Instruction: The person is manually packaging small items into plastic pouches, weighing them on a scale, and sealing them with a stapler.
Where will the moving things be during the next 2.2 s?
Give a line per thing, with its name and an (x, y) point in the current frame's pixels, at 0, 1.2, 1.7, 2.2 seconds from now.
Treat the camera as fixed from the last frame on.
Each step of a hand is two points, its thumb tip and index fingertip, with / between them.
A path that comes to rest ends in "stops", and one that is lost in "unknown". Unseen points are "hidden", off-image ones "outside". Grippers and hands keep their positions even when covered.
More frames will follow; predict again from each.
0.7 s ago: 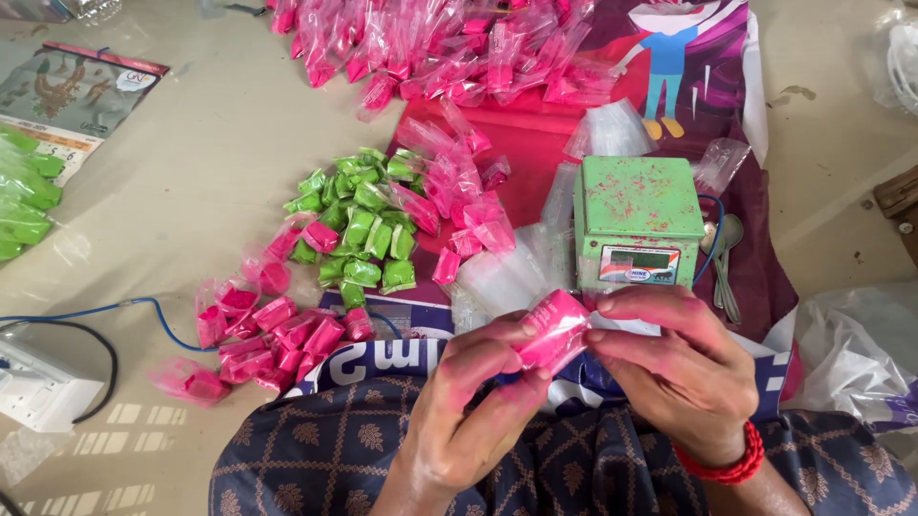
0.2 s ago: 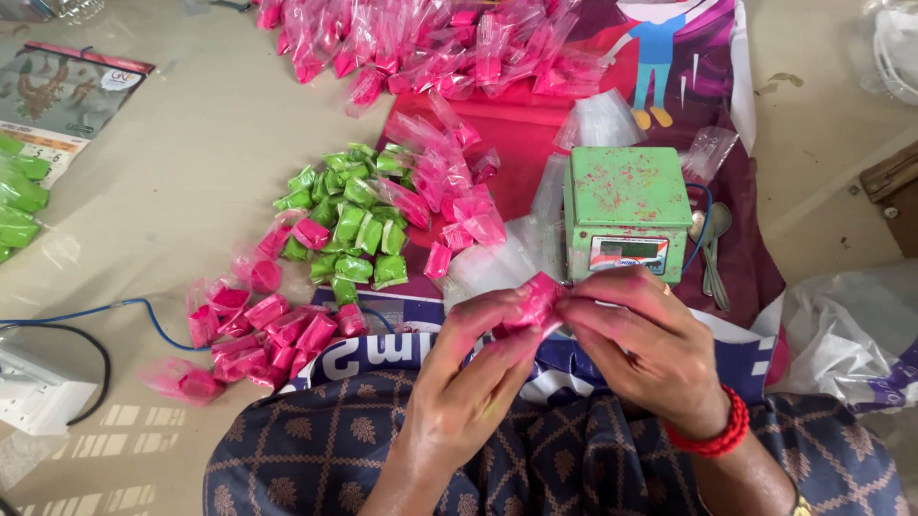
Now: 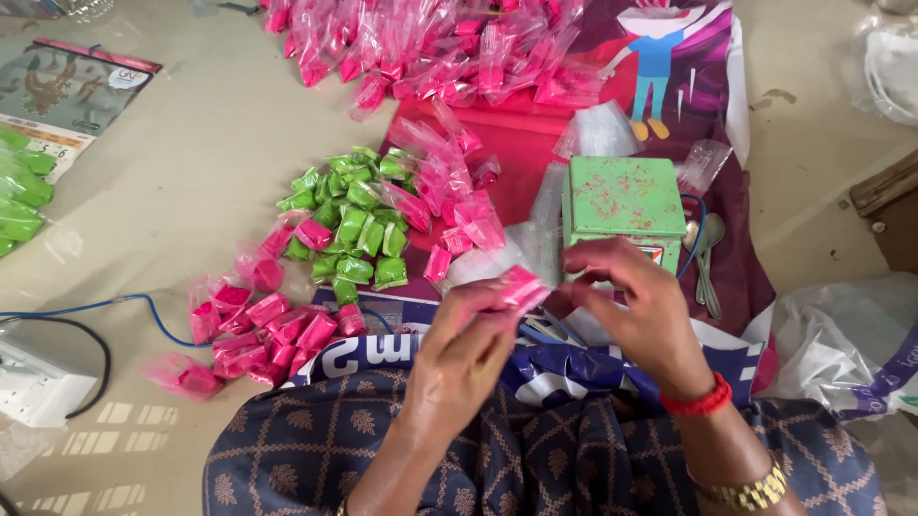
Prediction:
small plastic pouch of pink powder: (519, 291) (500, 300) (534, 326) (545, 333)
blue stapler: (551, 331) (572, 366) (581, 390) (596, 395)
left hand: (516, 326)/(509, 319) (498, 336)/(495, 318) (531, 371)/(526, 356) (529, 379)/(537, 360)
right hand: (567, 294)/(568, 271) (585, 309)/(553, 331) (584, 328)/(562, 347) (593, 338)/(572, 355)

